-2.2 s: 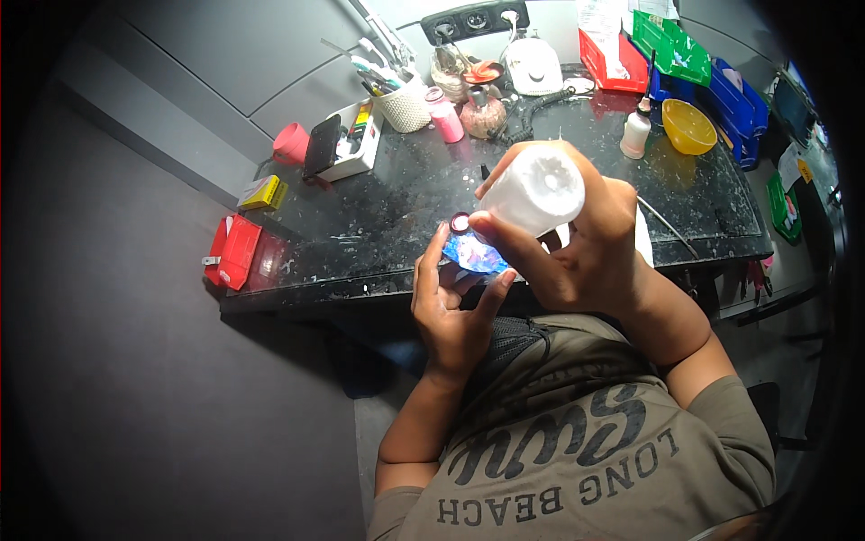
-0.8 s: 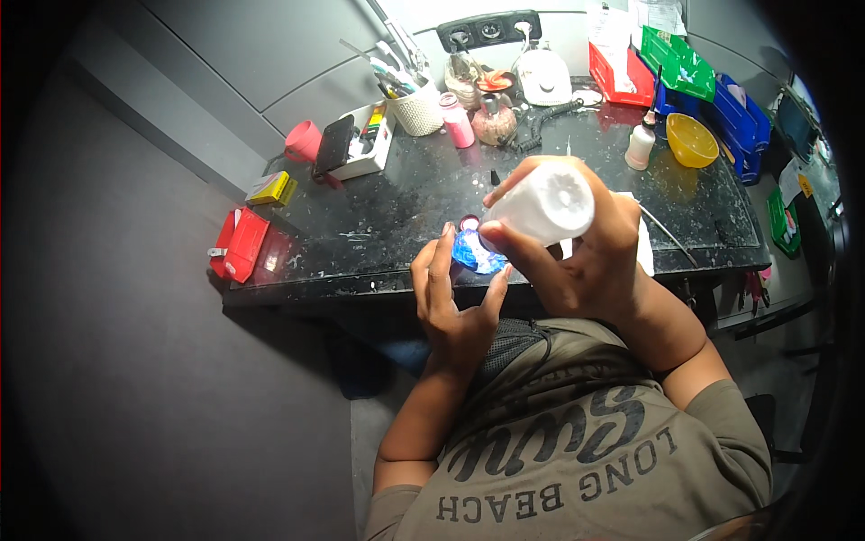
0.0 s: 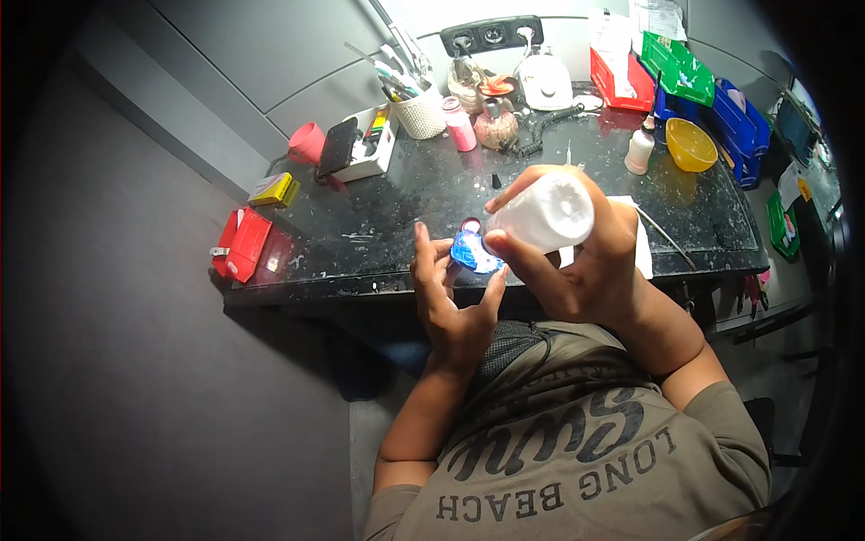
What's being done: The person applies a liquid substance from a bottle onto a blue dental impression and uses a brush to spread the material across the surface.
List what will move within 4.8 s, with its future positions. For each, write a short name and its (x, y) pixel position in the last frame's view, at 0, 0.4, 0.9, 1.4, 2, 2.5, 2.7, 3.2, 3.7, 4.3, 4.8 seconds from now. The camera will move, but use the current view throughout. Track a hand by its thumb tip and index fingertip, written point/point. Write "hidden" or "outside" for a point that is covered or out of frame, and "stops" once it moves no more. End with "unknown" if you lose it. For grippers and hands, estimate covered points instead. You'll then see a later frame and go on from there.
translucent powder bottle with black nozzle cap: (542, 215) (548, 212) (539, 198) (527, 197) (521, 209) (522, 220) (520, 223) (528, 221) (522, 206) (526, 203) (547, 215)
left hand: (502, 269)/(419, 224) (500, 267)/(436, 225) (508, 269)/(438, 226) (510, 270)/(442, 228) (506, 270)/(446, 234) (504, 267)/(451, 236) (503, 268)/(452, 235) (498, 269)/(453, 238) (494, 268)/(455, 235) (494, 266)/(448, 230) (496, 265)/(441, 229)
right hand: (501, 235)/(520, 195) (510, 227)/(530, 190) (491, 223)/(519, 171) (485, 216)/(506, 177) (485, 228)/(502, 184) (478, 240)/(497, 189) (480, 244)/(497, 193) (485, 238)/(505, 189) (482, 230)/(501, 184) (482, 226)/(503, 179) (494, 237)/(519, 183)

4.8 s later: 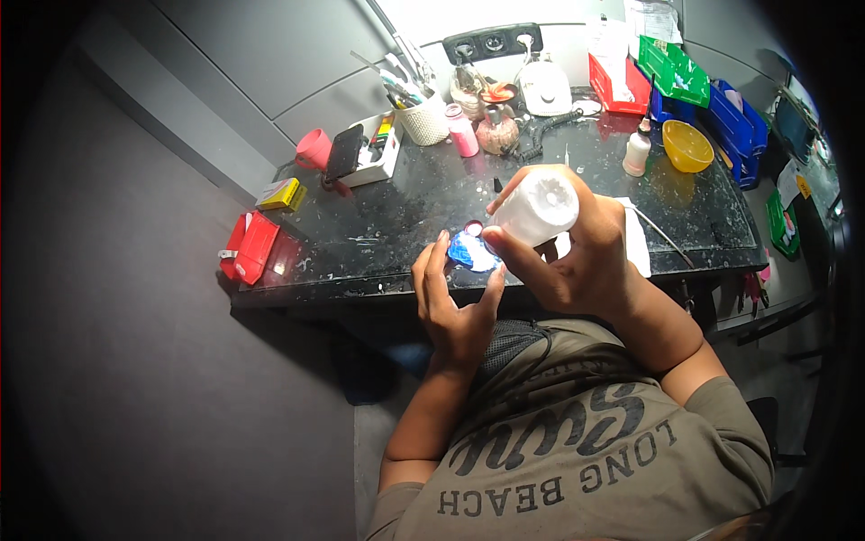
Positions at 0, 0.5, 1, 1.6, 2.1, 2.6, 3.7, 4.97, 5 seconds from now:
translucent powder bottle with black nozzle cap: (535, 210) (531, 215) (517, 201) (646, 136) (658, 162) (664, 168) stops
small white dropper bottle with long tip: (566, 178) (566, 178) (566, 178) (566, 178) (566, 178) (566, 178) (588, 180) (582, 216) (582, 216)
right hand: (491, 235)/(514, 185) (492, 237)/(509, 198) (481, 226)/(501, 185) (662, 125)/(630, 116) (663, 156)/(641, 142) (591, 181)/(596, 172) (579, 181)/(572, 156) (570, 213)/(562, 205) (570, 212)/(562, 205)

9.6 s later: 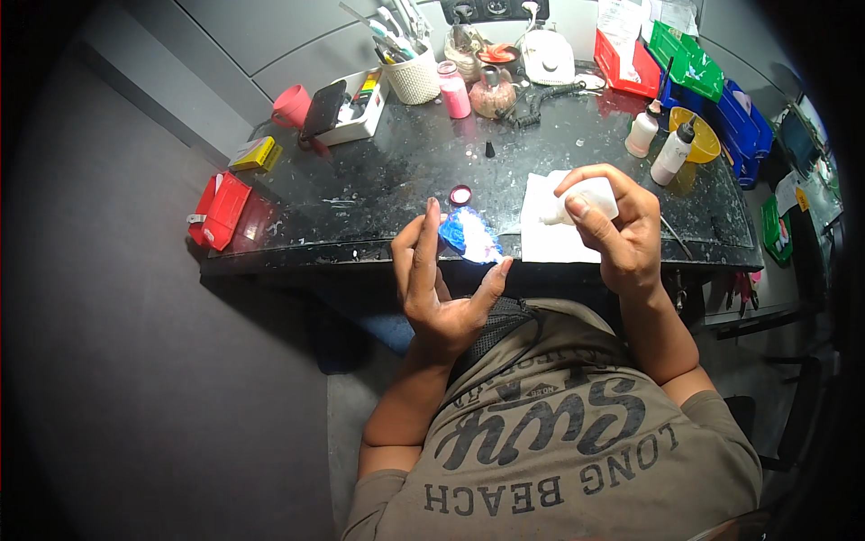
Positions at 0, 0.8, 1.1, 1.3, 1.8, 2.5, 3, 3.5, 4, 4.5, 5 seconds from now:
blue dental impression: (470, 235) (473, 236) (474, 236) (474, 236) (476, 240) (475, 244) (481, 244) (487, 250) (480, 268) (483, 277) (481, 277)
small white dropper bottle with long tip: (585, 202) (582, 202) (581, 202) (582, 201) (580, 200) (583, 199) (585, 201) (584, 203) (596, 223) (612, 250) (614, 256)
left hand: (507, 259)/(433, 200) (508, 260)/(434, 200) (506, 260)/(435, 201) (506, 260)/(436, 202) (512, 263)/(438, 201) (515, 268)/(435, 201) (515, 273)/(441, 199) (503, 280)/(453, 204) (456, 284)/(459, 213) (460, 309)/(451, 217) (454, 310)/(451, 219)
right hand: (572, 199)/(563, 191) (569, 203)/(560, 193) (568, 203)/(559, 194) (567, 202)/(558, 193) (568, 201)/(559, 194) (570, 199)/(561, 192) (571, 200)/(564, 193) (568, 203)/(562, 196) (582, 223)/(574, 211) (597, 248)/(590, 231) (596, 255)/(593, 237)

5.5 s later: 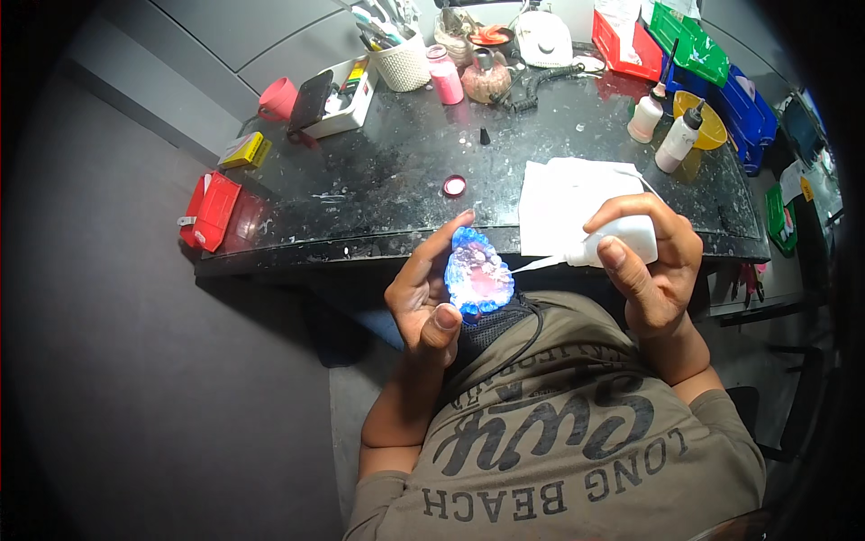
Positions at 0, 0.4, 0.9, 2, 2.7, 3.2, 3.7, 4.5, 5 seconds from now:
blue dental impression: (477, 273) (477, 273) (476, 276) (477, 283) (476, 302) (475, 309) (478, 290) (457, 276) (461, 273)
small white dropper bottle with long tip: (618, 242) (617, 241) (617, 247) (612, 244) (636, 234) (636, 239) (611, 241) (616, 171) (624, 140)
left hand: (444, 310)/(450, 214) (442, 311)/(450, 213) (440, 315)/(451, 216) (425, 313)/(462, 226) (425, 343)/(460, 236) (422, 354)/(467, 242) (435, 319)/(466, 231) (401, 291)/(447, 225) (411, 290)/(450, 224)
right hand: (603, 241)/(597, 224) (602, 241)/(597, 224) (599, 248)/(594, 229) (595, 245)/(590, 226) (629, 234)/(613, 211) (636, 241)/(614, 217) (600, 242)/(590, 216) (605, 168)/(600, 159) (607, 144)/(608, 131)

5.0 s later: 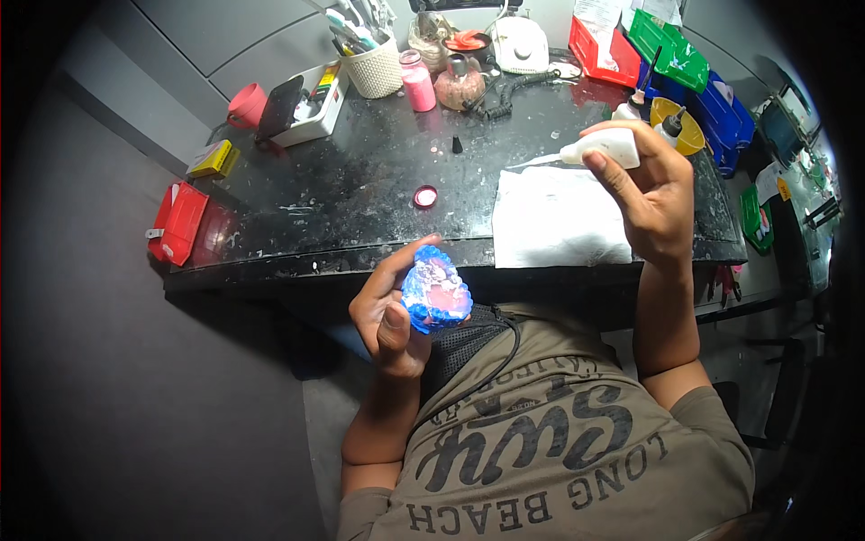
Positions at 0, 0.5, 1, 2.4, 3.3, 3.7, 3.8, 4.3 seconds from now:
small white dropper bottle with long tip: (605, 149) (623, 155) (617, 151) (592, 74) (621, 62) (698, 24) (718, 27) (715, 26)
right hand: (588, 154)/(589, 140) (604, 154)/(606, 143) (593, 152)/(601, 141) (569, 97)/(578, 68) (598, 86)/(616, 60) (673, 29)/(691, 30) (689, 19)/(713, 24) (689, 47)/(725, 45)

